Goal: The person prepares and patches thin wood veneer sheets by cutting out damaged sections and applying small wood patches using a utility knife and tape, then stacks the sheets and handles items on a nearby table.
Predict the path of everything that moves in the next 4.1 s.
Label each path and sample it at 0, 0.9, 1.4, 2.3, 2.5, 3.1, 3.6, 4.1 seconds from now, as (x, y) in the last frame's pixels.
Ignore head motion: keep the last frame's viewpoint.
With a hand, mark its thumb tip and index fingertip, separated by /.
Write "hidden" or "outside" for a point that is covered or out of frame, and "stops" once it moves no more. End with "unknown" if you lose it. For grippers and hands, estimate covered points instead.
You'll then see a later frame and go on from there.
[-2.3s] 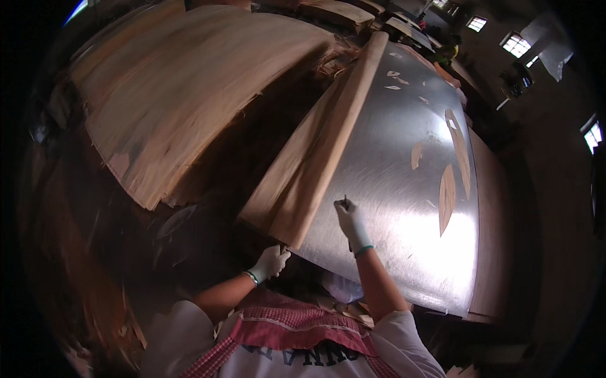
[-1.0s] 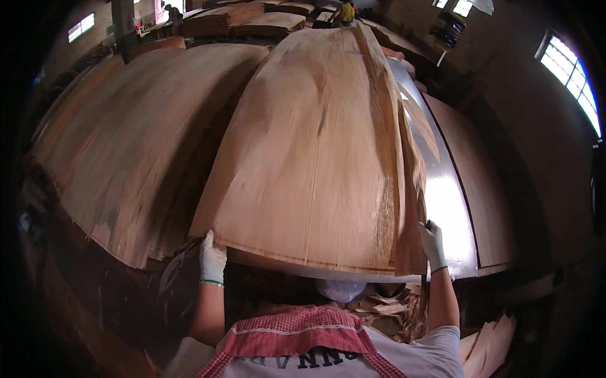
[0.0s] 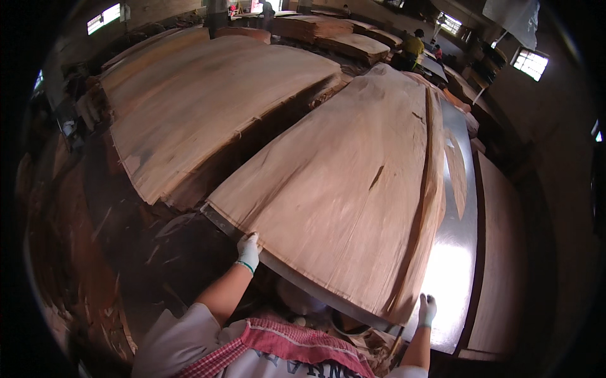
large pale veneer sheet: (346, 175) (349, 178) (361, 185) (370, 189) (375, 188) (382, 156) stops
long thin bamboo stick: (426, 189) (415, 162) (447, 211) (486, 221) (457, 228) (418, 169) (329, 129) hidden
black utility knife: (426, 299) (425, 321) (424, 333) hidden hidden (398, 246) (249, 196) (203, 174)
left hand: (257, 232)/(256, 232) (257, 239)/(253, 239) (296, 271)/(291, 256) (293, 270)/(289, 253) (299, 269)/(298, 254) (224, 295)/(222, 291) (179, 247)/(183, 249) (166, 193)/(167, 195)
right hand: (423, 294)/(425, 296) (382, 356)/(388, 352) (421, 333)/(423, 335) (466, 300)/(466, 305) (427, 290)/(423, 300) (396, 241)/(393, 240) (241, 175)/(238, 179) (197, 175)/(201, 180)

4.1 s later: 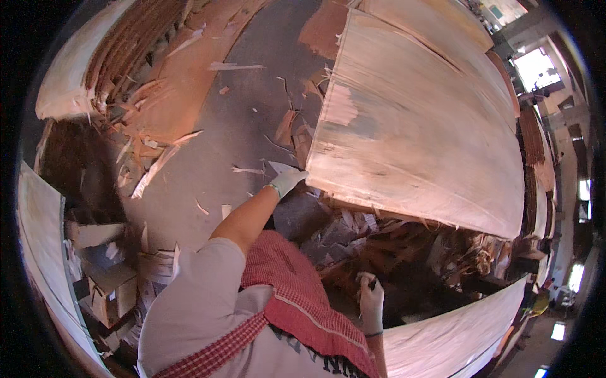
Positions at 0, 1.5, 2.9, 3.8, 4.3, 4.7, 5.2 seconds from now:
black utility knife: (370, 283) (380, 124) (404, 100) (414, 108) (406, 111) (392, 119) (471, 271)
bunch of veneer sheets: (421, 132) (401, 108) (417, 94) (416, 98) (415, 103) (401, 115) (431, 117)
left hand: (308, 178)/(305, 172) (320, 156)/(319, 158) (359, 145)/(356, 149) (335, 135)/(327, 139) (351, 155)/(344, 156) (387, 136)/(386, 138) (425, 116)/(424, 104)
right hand: (366, 275)/(361, 276) (370, 128)/(376, 132) (396, 99)/(405, 102) (394, 106)/(402, 106) (387, 108)/(393, 108) (362, 106)/(368, 107) (469, 255)/(473, 265)

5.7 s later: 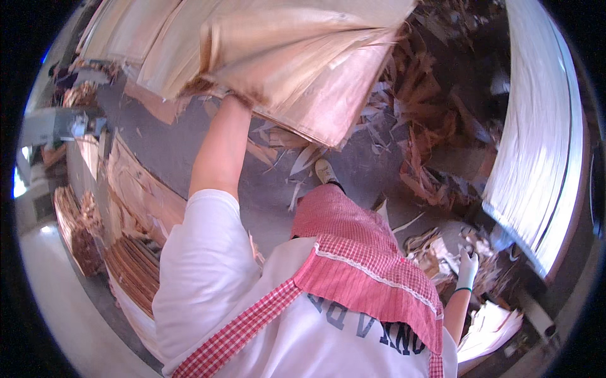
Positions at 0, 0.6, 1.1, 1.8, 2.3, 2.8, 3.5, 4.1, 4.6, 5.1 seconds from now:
long thin bamboo stick: (570, 132) (570, 132) (570, 132) (570, 132) (568, 163) (565, 145) stops
black utility knife: (469, 251) (434, 295) (450, 286) hidden hidden (492, 339) (533, 337) (547, 323) (526, 334) (539, 325)
bunch of veneer sheets: (279, 43) outside stops
narrow pinkish veneer piece: (490, 331) (490, 331) (490, 331) (500, 327) (503, 328) (519, 343) (525, 334) (574, 289) (571, 297) (569, 287)
left hand: (265, 56)/(255, 53) (331, 205)/(329, 208) (471, 251)/(468, 248) (508, 282)/(508, 276) (535, 226)/(538, 217) (519, 314)/(524, 316) (518, 324)/(518, 323) (573, 294)/(573, 293) (563, 313)/(562, 312) unknown
right hand: (463, 250)/(470, 251) (430, 293)/(425, 293) (451, 286)/(445, 286) (468, 341)/(467, 347) (467, 347)/(467, 347) (491, 342)/(490, 341) (534, 330)/(536, 328) (549, 320)/(552, 319) (527, 331)/(527, 331) (540, 323)/(541, 321)

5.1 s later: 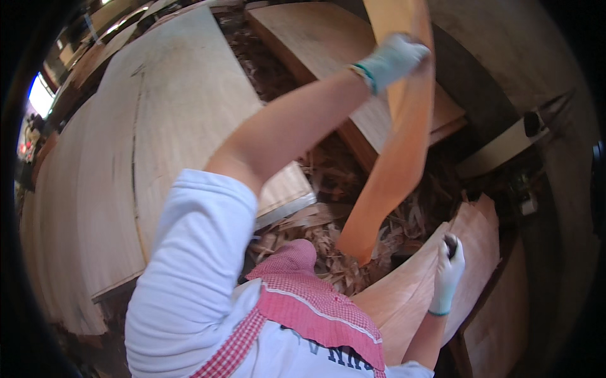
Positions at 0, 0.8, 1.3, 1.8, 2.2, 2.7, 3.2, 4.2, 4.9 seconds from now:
long thin bamboo stick: (134, 132) (134, 132) (134, 132) (134, 132) (134, 132) (134, 132) (141, 93) (107, 111) (107, 111)
black utility knife: (451, 247) (442, 122) (367, 69) (307, 44) (281, 38) (210, 31) (204, 36) (187, 27) (126, 15)
narrow pinkish veneer piece: (409, 109) (291, 17) (239, 23) (182, 39) (147, 31) (175, 72) (178, 85) (176, 77) (128, 71)
left hand: (428, 54)/(428, 55) outside unknown
right hand: (444, 245)/(447, 237) (439, 123)/(439, 122) (364, 71)/(362, 70) (305, 46)/(305, 46) (280, 39)/(279, 41) (210, 32)/(210, 34) (195, 42)/(197, 43) (184, 33)/(186, 31) (115, 11)/(118, 12)

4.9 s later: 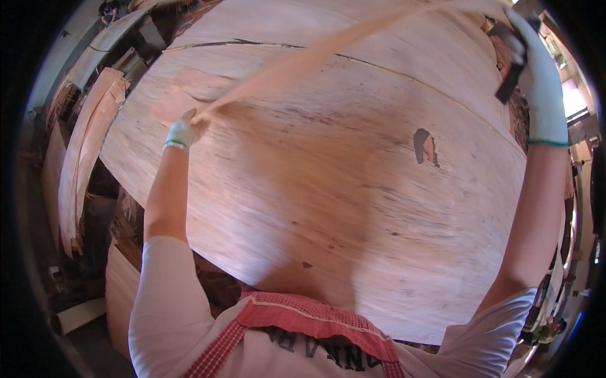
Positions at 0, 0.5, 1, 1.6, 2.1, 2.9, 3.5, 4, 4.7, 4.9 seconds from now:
black utility knife: (511, 76) (496, 185) (453, 205) (400, 145) (400, 154) (402, 169) (435, 190) (384, 128) (268, 97) (343, 99)
narrow pinkish veneer piece: (294, 64) (369, 93) (344, 120) (310, 116) (311, 109) (363, 127) (326, 111) (326, 111) (327, 107) (323, 110)
left hand: (191, 106)/(199, 109) (275, 94)/(277, 90) (263, 108)/(261, 108) (246, 93)/(242, 82) (246, 94)/(246, 82) (350, 130)/(352, 116) (406, 121)/(417, 110) (226, 123)/(215, 113) (267, 103)/(253, 86) (280, 102)/(271, 88)
right hand: (512, 14)/(517, 31) (498, 159)/(496, 166) (450, 186)/(450, 189) (395, 149)/(399, 149) (253, 99)/(255, 97) (410, 174)/(412, 174) (433, 191)/(434, 188) (385, 134)/(390, 134) (280, 97)/(281, 97) (343, 101)/(346, 101)

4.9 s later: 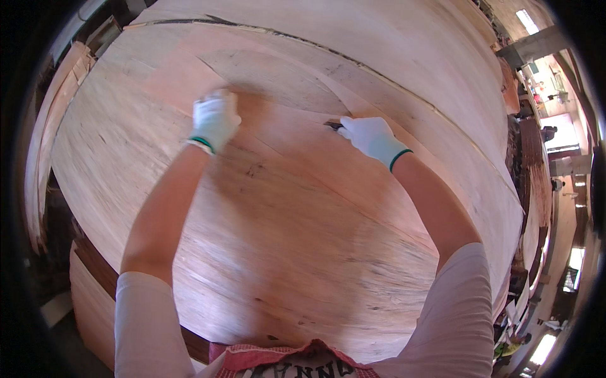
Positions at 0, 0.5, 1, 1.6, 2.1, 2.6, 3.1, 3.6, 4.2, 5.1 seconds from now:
black utility knife: (337, 126) (444, 202) (469, 249) (451, 263) (459, 261) (442, 249) (438, 246) (462, 260) (450, 278) (493, 174)
narrow pinkish veneer piece: (308, 132) (348, 162) (355, 164) (355, 165) (343, 158) (363, 167) (365, 169) (368, 174) (362, 166) (343, 92)
left hand: (247, 121)/(239, 97) (315, 131)/(315, 111) (309, 127)/(310, 109) (310, 128)/(311, 108) unknown
right hand: (336, 130)/(340, 129) (445, 208)/(448, 205) (466, 253)/(465, 255) (443, 261)/(443, 262) (454, 257)/(454, 260) (443, 253)/(447, 250) (440, 251)/(445, 248) (462, 260)/(463, 255) (441, 282)/(444, 276) (488, 172)/(489, 168)

